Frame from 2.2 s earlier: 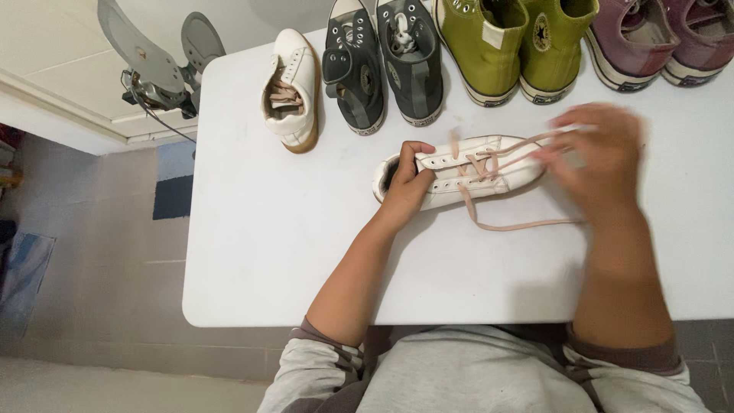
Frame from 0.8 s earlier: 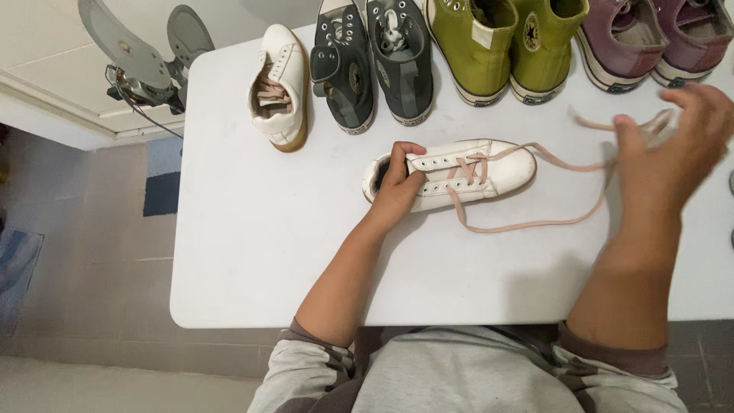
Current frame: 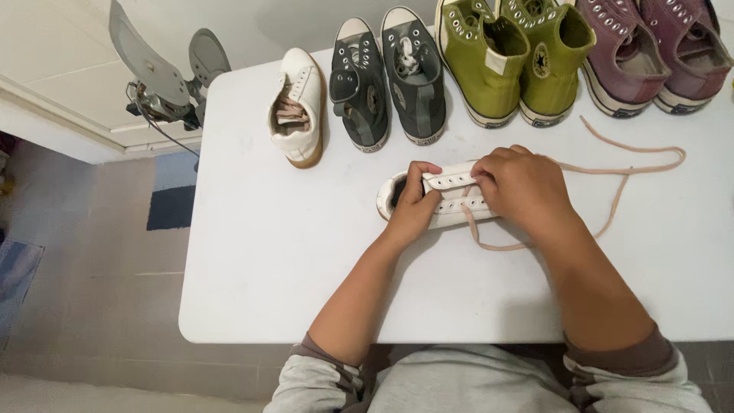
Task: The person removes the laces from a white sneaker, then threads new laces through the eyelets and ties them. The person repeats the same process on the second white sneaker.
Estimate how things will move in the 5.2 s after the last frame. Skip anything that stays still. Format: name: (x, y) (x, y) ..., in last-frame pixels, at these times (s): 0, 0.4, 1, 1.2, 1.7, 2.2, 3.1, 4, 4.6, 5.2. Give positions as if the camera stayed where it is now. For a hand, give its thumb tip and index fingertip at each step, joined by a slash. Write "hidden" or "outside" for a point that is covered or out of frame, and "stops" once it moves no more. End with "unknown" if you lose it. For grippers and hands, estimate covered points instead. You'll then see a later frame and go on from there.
pink shoelace: (568, 169) (502, 189) (556, 171) (561, 174) (521, 164) (572, 179) (563, 175) (587, 178) (617, 179) (612, 179)
right hand: (481, 178)/(480, 176) (507, 192)/(504, 193) (475, 185)/(475, 175) (483, 185)/(486, 182) (557, 157)/(569, 150) (482, 181)/(483, 176) (478, 182)/(474, 177) (686, 127)/(672, 114) (496, 192)/(511, 185) (506, 186)/(502, 178)

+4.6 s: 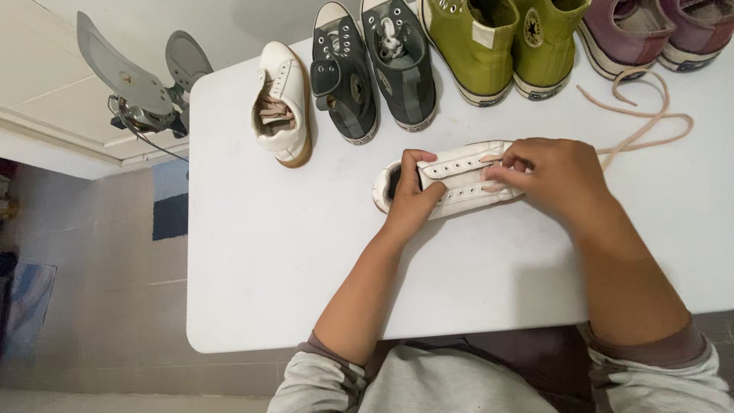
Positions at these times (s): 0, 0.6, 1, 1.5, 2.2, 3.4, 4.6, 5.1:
pink shoelace: (619, 147) (614, 148) (603, 150) (496, 177) (499, 176) (519, 162) (531, 153) (496, 161)
right hand: (493, 172)/(508, 163) (503, 165)/(498, 157) (501, 170)/(502, 162) (474, 224)/(478, 221) (497, 161)/(497, 156) (564, 160)/(562, 174) (590, 135)/(596, 123) (495, 155)/(496, 151)

